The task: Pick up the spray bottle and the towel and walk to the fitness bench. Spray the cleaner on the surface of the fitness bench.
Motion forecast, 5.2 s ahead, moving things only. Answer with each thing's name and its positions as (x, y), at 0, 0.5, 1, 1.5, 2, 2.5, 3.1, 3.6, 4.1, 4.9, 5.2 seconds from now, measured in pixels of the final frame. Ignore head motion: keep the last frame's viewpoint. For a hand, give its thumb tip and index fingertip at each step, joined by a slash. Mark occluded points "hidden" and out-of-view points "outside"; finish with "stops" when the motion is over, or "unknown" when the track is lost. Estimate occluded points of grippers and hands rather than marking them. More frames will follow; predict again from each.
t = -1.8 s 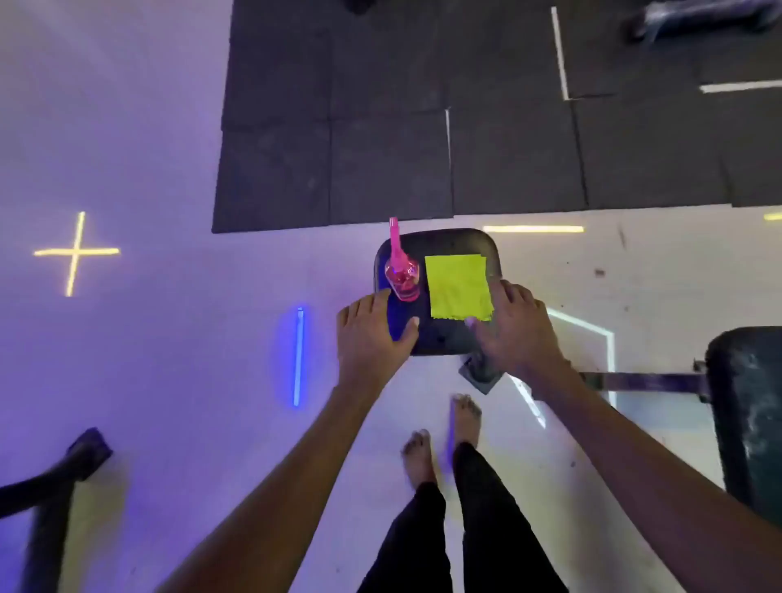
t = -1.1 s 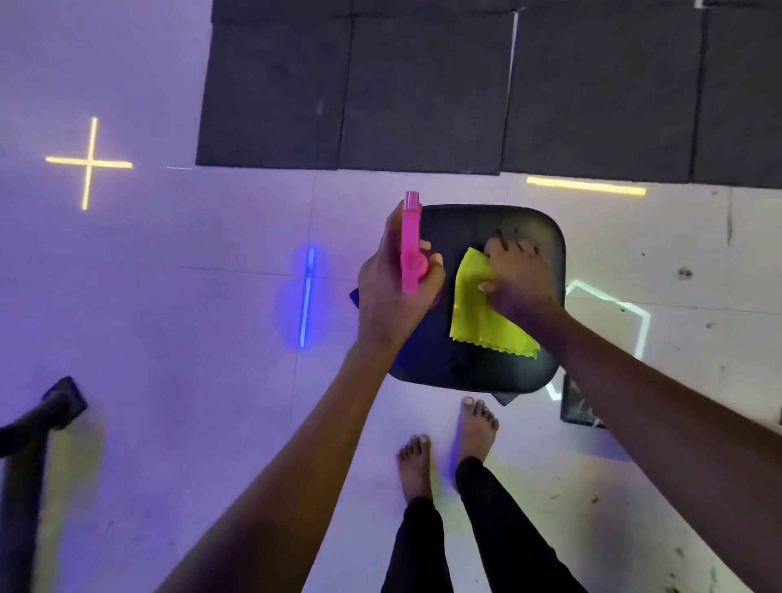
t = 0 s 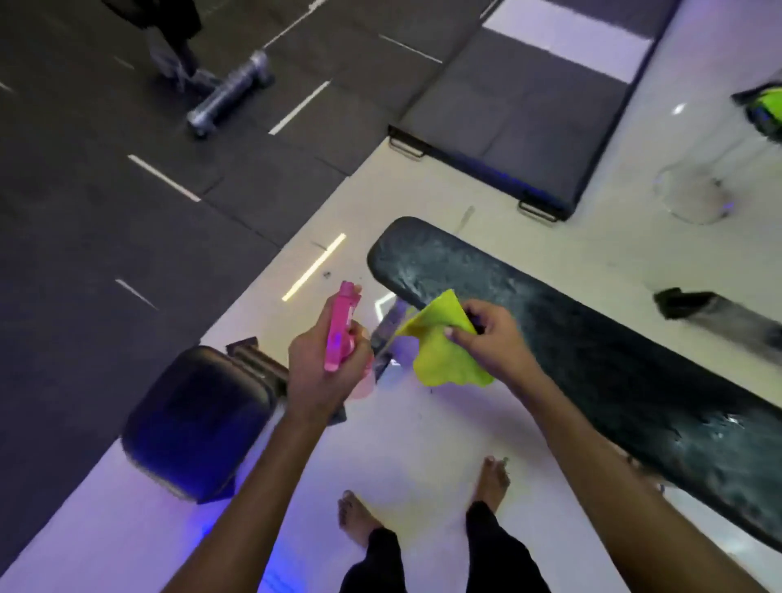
pink spray bottle: (348, 348) (579, 333) (590, 331) (519, 315) (400, 298) (397, 325) (443, 347) (479, 365) (511, 330) (673, 337) (705, 359)
yellow-green towel: (445, 341) (650, 352) (611, 368) (608, 378) stops
left hand: (363, 333)/(359, 302) (599, 318)/(600, 300) (613, 316)/(606, 309) (545, 284)/(539, 283) (418, 260)/(415, 264) (424, 281)/(412, 298) (481, 301)/(465, 316) (532, 330)/(508, 336) (564, 300)/(558, 302) (757, 322)/(751, 322) outside
right hand: (456, 338)/(452, 327) (664, 352)/(661, 342) (583, 389)/(607, 370) (534, 336)/(554, 316) (446, 289)/(470, 264) (448, 290)/(471, 264) (516, 327)/(543, 303) (553, 343)/(590, 326) (557, 342)/(589, 324) (649, 409)/(692, 406) (647, 410)/(691, 407)

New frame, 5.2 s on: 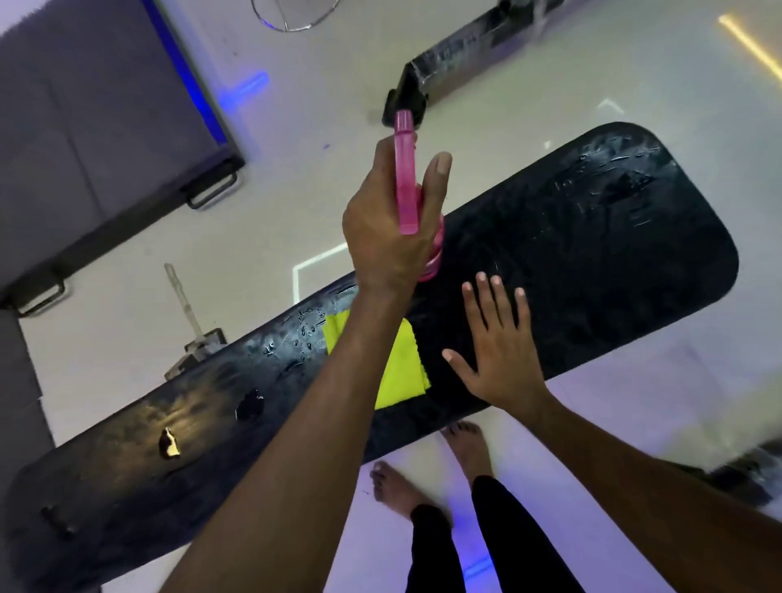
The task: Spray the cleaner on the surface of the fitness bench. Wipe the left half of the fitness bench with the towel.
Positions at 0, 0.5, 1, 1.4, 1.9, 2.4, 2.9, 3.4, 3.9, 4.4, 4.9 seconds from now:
pink spray bottle: (419, 226) (420, 228) (450, 227) (450, 227) (450, 227) (450, 227) hidden hidden hidden hidden hidden
yellow-green towel: (391, 362) (391, 362) (391, 362) (372, 351) (280, 442) (156, 514) (53, 519) (66, 528) (46, 541) (50, 552) (71, 522)
left hand: (433, 153)/(414, 155) (445, 226)/(397, 162) (322, 397)/(320, 391) (339, 410)/(337, 409) (219, 453)/(222, 449) (114, 583)/(97, 587) (79, 582)/(73, 568) (67, 516)/(35, 497) (34, 523)/(1, 514) (45, 538)/(10, 530) (69, 501)/(35, 485)
right hand: (448, 342)/(475, 282) (457, 349)/(482, 292) (402, 395)/(396, 346) (385, 388)/(390, 360) (270, 424)/(264, 412) (137, 485)/(121, 478) (89, 503)/(70, 461) (111, 505)/(86, 448) (115, 502)/(90, 448) stops

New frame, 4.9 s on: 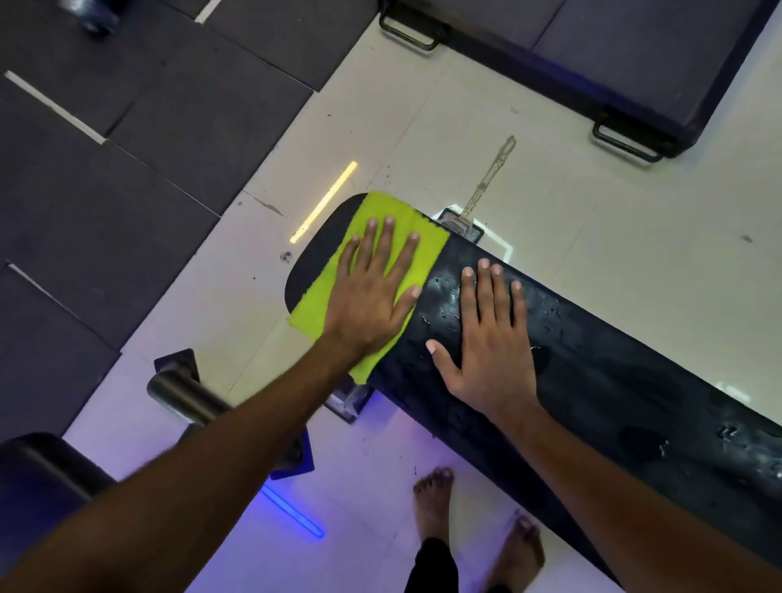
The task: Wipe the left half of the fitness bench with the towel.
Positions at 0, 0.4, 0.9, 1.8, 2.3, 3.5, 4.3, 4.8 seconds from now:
yellow-green towel: (370, 284) (365, 289) (403, 301) (431, 320) (440, 330) (450, 361) (485, 360) (503, 377)
left hand: (413, 283)/(405, 233) (405, 284)/(389, 237) (456, 295)/(447, 245) (482, 319)/(473, 268) (490, 334)/(489, 285) (491, 366)/(486, 315) (557, 332)/(570, 285) (574, 353)/(589, 306)
right hand: (433, 331)/(476, 270) (433, 332)/(477, 270) (466, 358)/(515, 298) (498, 373)/(549, 313) (498, 374)/(549, 314) (557, 426)/(614, 368) (580, 433)/(637, 374) (613, 466)/(674, 410)

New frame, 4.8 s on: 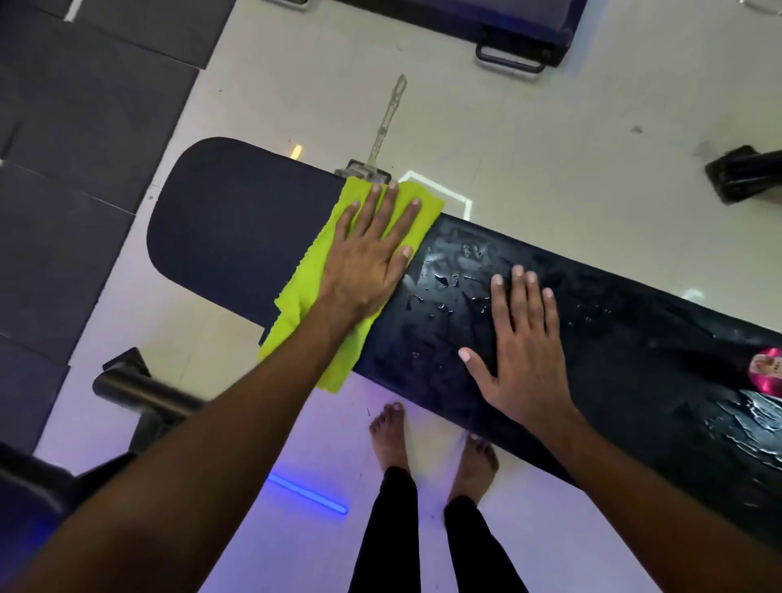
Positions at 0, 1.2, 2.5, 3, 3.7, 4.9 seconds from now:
yellow-green towel: (354, 281) (396, 322) (429, 308) (450, 310) (466, 323) (474, 354)
left hand: (406, 243)/(411, 197) (441, 326)/(431, 275) (472, 304)/(459, 248) (496, 304)/(484, 249) (524, 289)/(527, 238) (521, 356)/(512, 303)
right hand: (465, 339)/(504, 276) (468, 344)/(509, 281) (515, 358)/(563, 299) (541, 352)/(599, 298) (541, 353)/(598, 299) (548, 392)/(607, 336)

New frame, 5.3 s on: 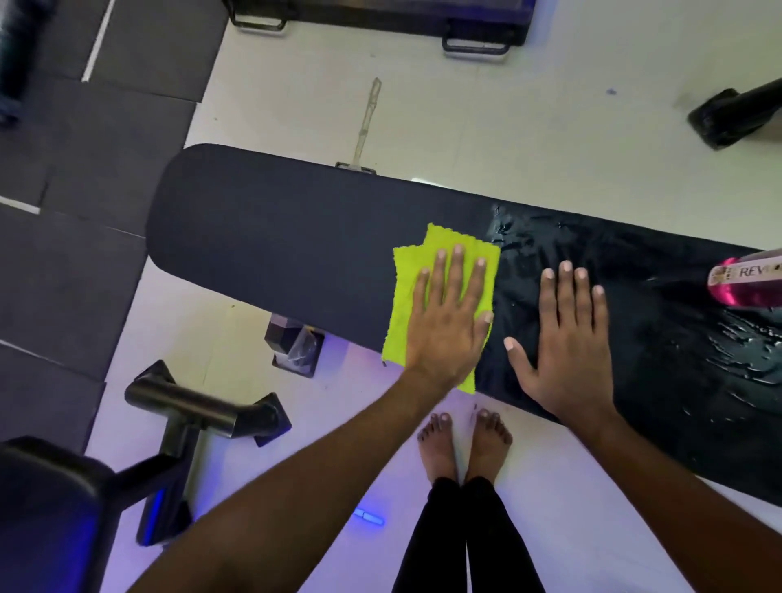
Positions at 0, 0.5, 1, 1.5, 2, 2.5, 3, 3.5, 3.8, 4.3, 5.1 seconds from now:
yellow-green towel: (441, 306) (478, 300) (483, 292) (492, 285) (500, 291) (489, 303) (509, 337) (538, 337) (521, 343) (550, 332) (559, 342)
left hand: (484, 305)/(472, 257) (539, 291)/(532, 240) (546, 265)/(550, 213) (553, 240)/(557, 192) (560, 247)/(557, 198) (533, 283)/(519, 234) (554, 334)/(535, 286) (593, 349)/(577, 296) (572, 338)/(554, 289) (612, 305)/(594, 254) (617, 322)/(607, 271)
right hand: (511, 332)/(557, 271) (550, 339)/(599, 278) (567, 344)/(620, 282) (567, 344)/(620, 282) (569, 346)/(622, 284) (610, 368)/(654, 312) (614, 372)/(670, 319) (629, 382)/(689, 328) (636, 384)/(703, 331) stops

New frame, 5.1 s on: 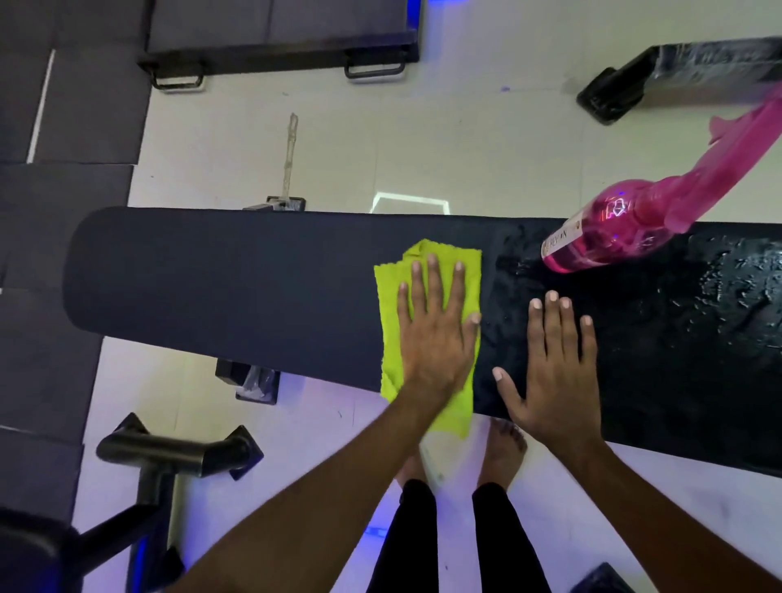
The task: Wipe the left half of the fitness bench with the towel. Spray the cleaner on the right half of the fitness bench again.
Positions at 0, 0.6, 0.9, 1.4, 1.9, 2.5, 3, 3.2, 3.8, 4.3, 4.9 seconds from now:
pink spray bottle: (632, 218) (632, 218) (632, 218) (632, 218) (632, 218) (632, 218) (654, 223) (666, 288) (612, 381) (570, 399) (452, 396)
yellow-green towel: (428, 333) (430, 320) (436, 330) (431, 312) (432, 316) (437, 305) stops
left hand: (472, 306)/(454, 261) (468, 310)/(465, 265) (485, 314)/(468, 268) (481, 260)/(474, 216) (489, 268)/(472, 220) (659, 256)/(655, 109) outside outside outside/(722, 364) (730, 389)/(694, 392) (553, 368)/(517, 377)
right hand: (501, 359)/(545, 301) (501, 358)/(545, 300) (502, 359)/(545, 300) (502, 357)/(545, 301) (502, 358)/(543, 303) (599, 382)/(650, 336) (729, 386)/outside (771, 389)/outside outside (726, 427)/outside (619, 388)/(685, 348)

